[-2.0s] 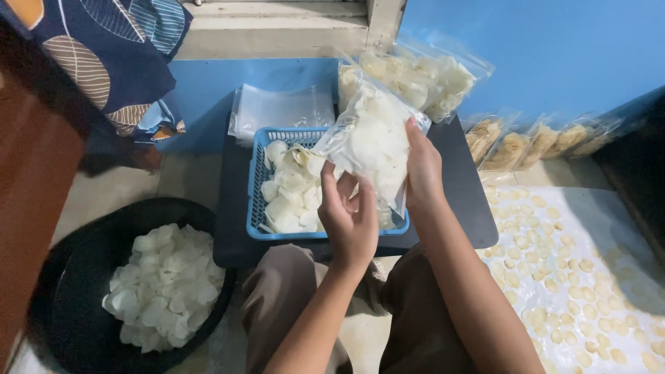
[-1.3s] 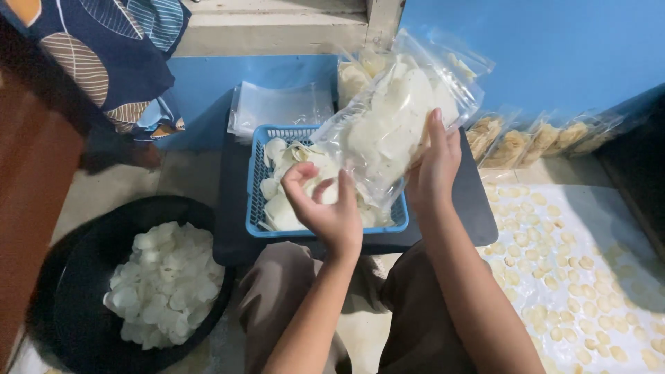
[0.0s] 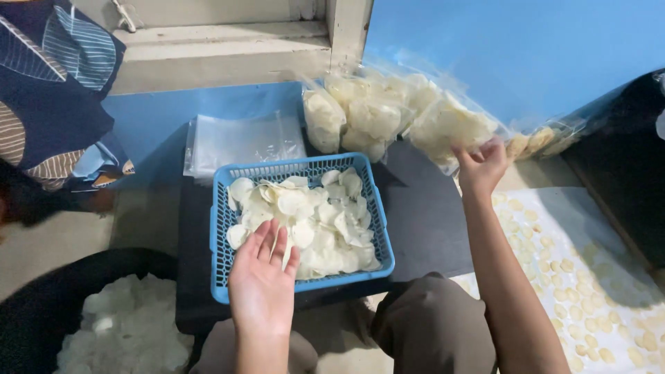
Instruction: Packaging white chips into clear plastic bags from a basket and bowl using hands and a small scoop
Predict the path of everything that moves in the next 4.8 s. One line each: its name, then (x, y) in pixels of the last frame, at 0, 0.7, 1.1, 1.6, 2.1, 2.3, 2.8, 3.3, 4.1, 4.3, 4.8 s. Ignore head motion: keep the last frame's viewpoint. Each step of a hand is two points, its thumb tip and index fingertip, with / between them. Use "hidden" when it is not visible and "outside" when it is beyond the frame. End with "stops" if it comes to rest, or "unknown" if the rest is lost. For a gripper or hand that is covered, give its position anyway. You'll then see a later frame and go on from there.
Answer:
clear bag filled with white chips: (453, 129) (458, 141) (448, 139) (432, 126) (422, 123) stops
clear plastic zip bag: (246, 142) (246, 142) (246, 142) (246, 142) (246, 142) (246, 142) (270, 126) (195, 142) (303, 188) (304, 186) (340, 172)
left hand: (251, 240)/(266, 224) (228, 249)/(247, 233) (241, 248)/(258, 231) (245, 245)/(261, 227) (222, 232)/(230, 221) (222, 241)/(234, 227) (209, 247)/(223, 225) (253, 197)/(215, 191) (312, 228)/(284, 190) (317, 230)/(293, 189) (355, 257)/(334, 212)
right hand: (457, 146)/(479, 143) (468, 156)/(486, 153) (455, 154)/(470, 147) (429, 146)/(444, 123) (411, 165)/(419, 143) (331, 157)/(334, 149) (334, 128)/(339, 130) (259, 160)/(264, 177) (329, 218)/(324, 194) (326, 214)/(311, 183) (339, 171)/(326, 138)

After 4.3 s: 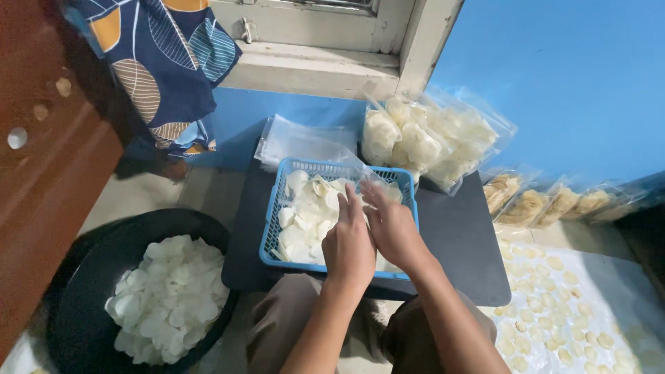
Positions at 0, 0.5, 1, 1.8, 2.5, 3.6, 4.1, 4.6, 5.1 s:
clear plastic zip bag: (359, 182) (392, 171) (398, 190) (362, 178) (364, 203) (263, 157) (266, 157) (303, 159) (342, 198)
left hand: (359, 223)/(347, 184) (390, 244)/(382, 201) (376, 173)/(334, 163) (341, 136)/(273, 126) (379, 240)/(369, 145) (312, 187)/(183, 140) (314, 177)/(198, 138) (343, 198)/(240, 131) (352, 239)/(323, 150)
right hand: (370, 209)/(362, 182) (390, 173)/(381, 150) (400, 179)/(386, 134) (370, 219)/(375, 181) (393, 192)/(391, 187) (386, 253)/(364, 237) (318, 254)/(318, 234) (369, 222)/(372, 219) (395, 169)/(392, 166)

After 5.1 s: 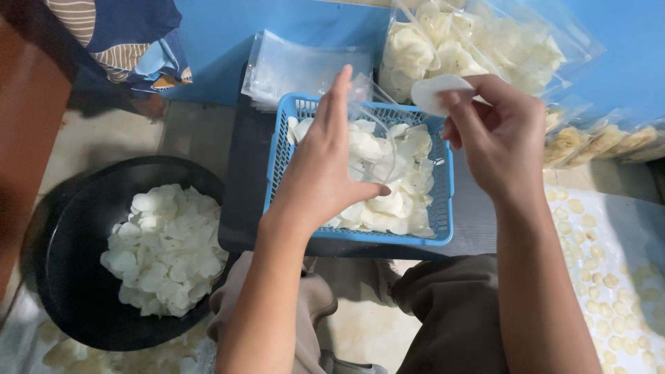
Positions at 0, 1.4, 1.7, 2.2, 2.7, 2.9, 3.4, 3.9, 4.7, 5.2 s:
clear plastic zip bag: (369, 140) (375, 141) (385, 149) (372, 141) (366, 131) (370, 138) (371, 145) (366, 135) (363, 137) (370, 133)
white chip: (441, 93) (442, 87) (387, 133) hidden hidden hidden hidden hidden hidden hidden
left hand: (379, 193)/(346, 69) (386, 190)/(349, 60) (400, 202)/(363, 66) (395, 180)/(323, 62) (390, 176)/(314, 60) (390, 176)/(318, 62) (398, 178)/(322, 60) (393, 174)/(312, 61) (388, 177)/(307, 64) (397, 177)/(315, 57)
right hand: (447, 98)/(442, 93) (473, 77)/(461, 75) (397, 116)/(397, 120) (426, 113)/(417, 112) (400, 181)/(397, 172) (453, 84)/(447, 80) (365, 97)/(365, 90) (414, 133)/(403, 122) (417, 107)/(419, 106) (386, 83)/(400, 95)

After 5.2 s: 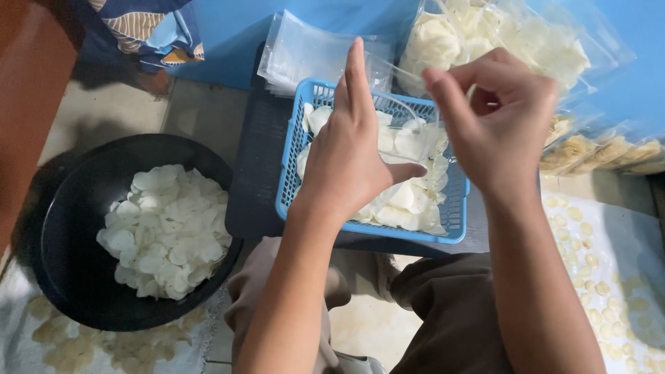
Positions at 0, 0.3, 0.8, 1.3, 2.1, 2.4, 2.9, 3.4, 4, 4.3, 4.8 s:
clear plastic zip bag: (400, 125) (400, 123) (394, 96) (401, 118) (391, 113) (389, 115) (396, 125) (404, 125) (391, 63) (431, 79) (446, 77)
left hand: (421, 172)/(354, 40) (418, 169)/(353, 41) (420, 158)/(341, 29) (414, 166)/(355, 36) (404, 163)/(346, 36) (401, 162)/(343, 36) (412, 171)/(360, 43) (411, 168)/(361, 38) (438, 103)/outside (382, 68)/(387, 48) (385, 63)/(362, 23)
right hand: (425, 72)/(438, 87) (454, 70)/(450, 83) (406, 199)/(410, 189) (475, 73)/(481, 78) (431, 133)/(425, 122) (417, 190)/(422, 180) (485, 69)/(498, 61) (440, 78)/(444, 85) (392, 145)/(392, 108) (417, 160)/(426, 68) (430, 122)/(421, 72)

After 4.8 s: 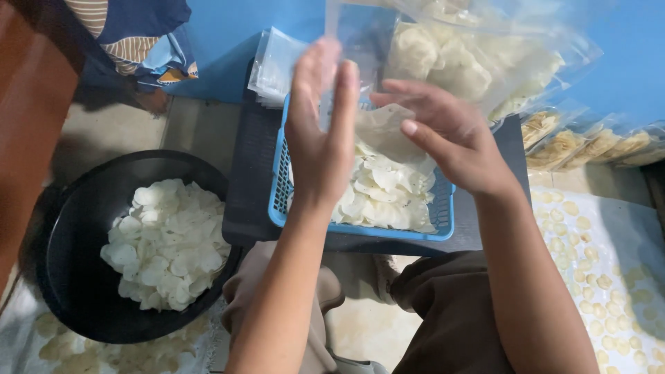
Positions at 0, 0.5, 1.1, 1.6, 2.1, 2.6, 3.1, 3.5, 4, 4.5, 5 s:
clear plastic zip bag: (410, 88) (375, 150) (378, 160) (379, 162) (380, 161) (374, 151) (376, 150) (382, 154) (378, 149) (363, 145) (370, 146)
left hand: (349, 79)/(331, 42) (357, 116)/(335, 87) (341, 143)/(360, 139) (346, 145)/(359, 128) (350, 147)/(356, 130) (336, 144)/(346, 126) (338, 143)/(347, 124) (346, 149)/(351, 129) (340, 147)/(350, 127) (329, 141)/(334, 122) (332, 145)/(340, 126)
right hand: (403, 129)/(390, 84) (370, 165)/(357, 122) (414, 179)/(404, 169) (430, 109)/(431, 102) (393, 130)/(399, 131) (406, 177)/(427, 153) (426, 155)/(418, 141) (407, 126)/(414, 115) (419, 114)/(422, 113) (393, 174)/(407, 171) (397, 135)/(404, 133)

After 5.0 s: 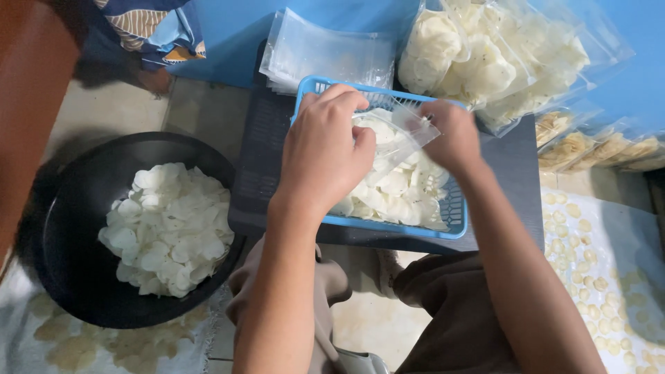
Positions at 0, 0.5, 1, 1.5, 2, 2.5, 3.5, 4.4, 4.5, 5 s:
clear plastic zip bag: (393, 135) (409, 152) (412, 153) (388, 136) (387, 130) (407, 148) (380, 122) (381, 119) (393, 133) (415, 151)
white chip: hidden hidden hidden hidden hidden hidden hidden (420, 96) (457, 67) hidden
left hand: (354, 132)/(362, 113) (375, 148)/(385, 118) (377, 147)/(387, 118) (348, 126)/(353, 106) (346, 124)/(350, 100) (368, 140)/(373, 115) (342, 118)/(344, 94) (340, 122)/(344, 92) (355, 130)/(361, 101) (382, 148)/(388, 119)
right hand: (413, 125)/(420, 125) (434, 136)/(429, 127) (422, 125)/(413, 111) (403, 165)/(406, 160) (430, 149)/(428, 154) (440, 93)/(442, 95) (393, 178)/(396, 162) (435, 98)/(434, 95) (464, 75)/(471, 58) (424, 140)/(414, 131)

